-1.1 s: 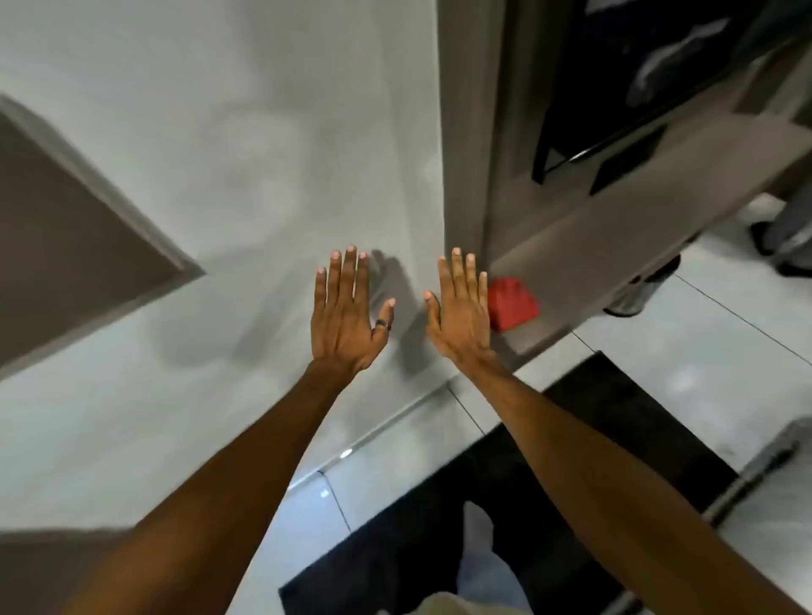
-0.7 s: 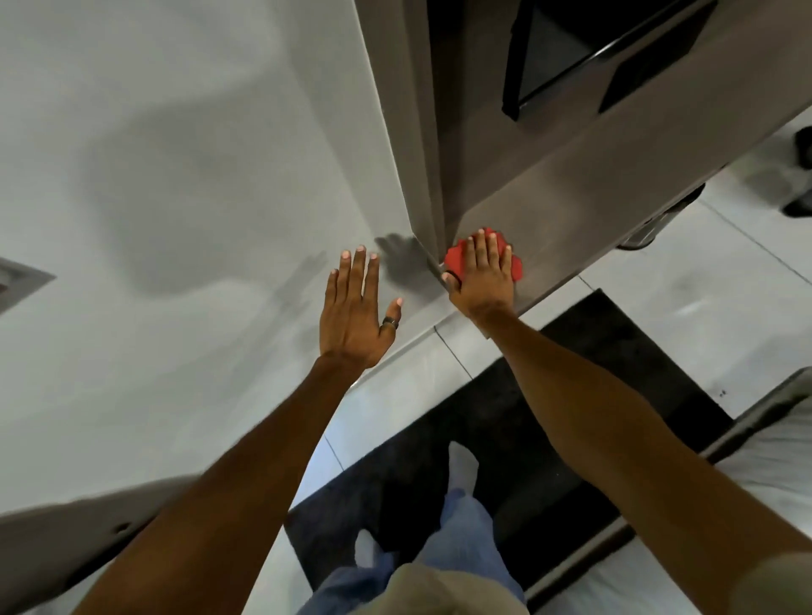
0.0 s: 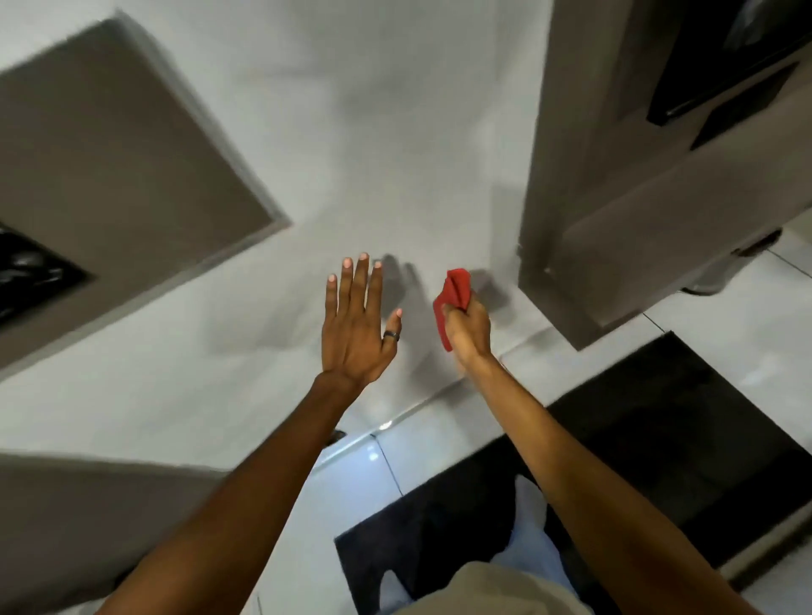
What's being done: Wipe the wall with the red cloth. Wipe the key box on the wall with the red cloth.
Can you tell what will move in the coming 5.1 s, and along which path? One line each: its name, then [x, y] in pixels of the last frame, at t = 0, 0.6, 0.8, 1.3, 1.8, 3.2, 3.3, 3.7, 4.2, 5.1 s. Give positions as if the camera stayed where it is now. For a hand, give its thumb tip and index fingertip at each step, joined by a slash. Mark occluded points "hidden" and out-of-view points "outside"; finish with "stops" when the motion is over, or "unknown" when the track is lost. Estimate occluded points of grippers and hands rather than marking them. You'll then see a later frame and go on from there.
red cloth: [453, 302] outside outside outside outside outside outside outside outside outside
left hand: [397, 308]/[373, 264] outside outside outside outside outside outside outside outside outside
right hand: [446, 291]/[449, 279] outside outside outside outside outside outside outside outside [7, 308]/outside

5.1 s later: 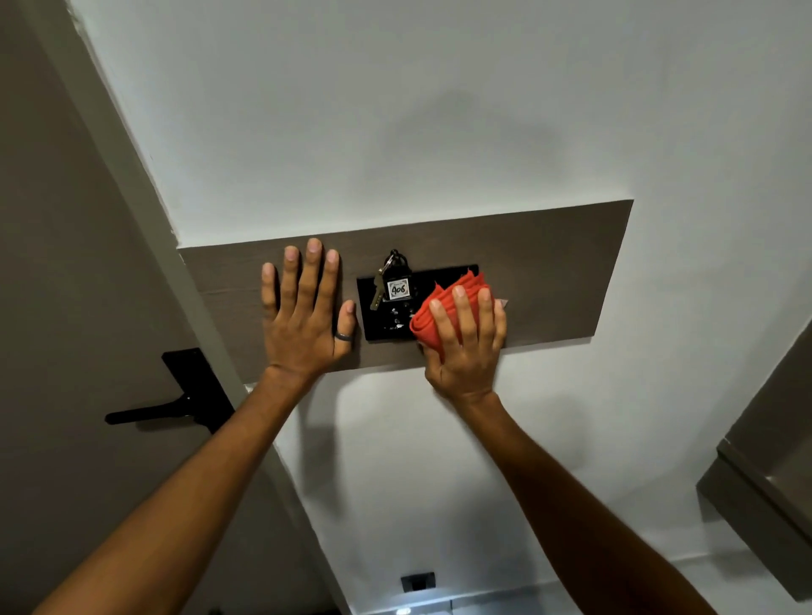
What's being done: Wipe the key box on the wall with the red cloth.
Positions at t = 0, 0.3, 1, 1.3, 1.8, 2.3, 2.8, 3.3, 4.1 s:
red cloth: [450, 309] [451, 300] [395, 303] [401, 300] [405, 308] [414, 311] [446, 272] [452, 284] [459, 276]
right hand: [426, 327]/[439, 294] [415, 321]/[440, 284] [356, 324]/[381, 279] [370, 312]/[396, 279] [381, 325]/[395, 289] [387, 326]/[399, 290] [420, 290]/[427, 251] [431, 306]/[428, 272] [429, 294]/[433, 258]

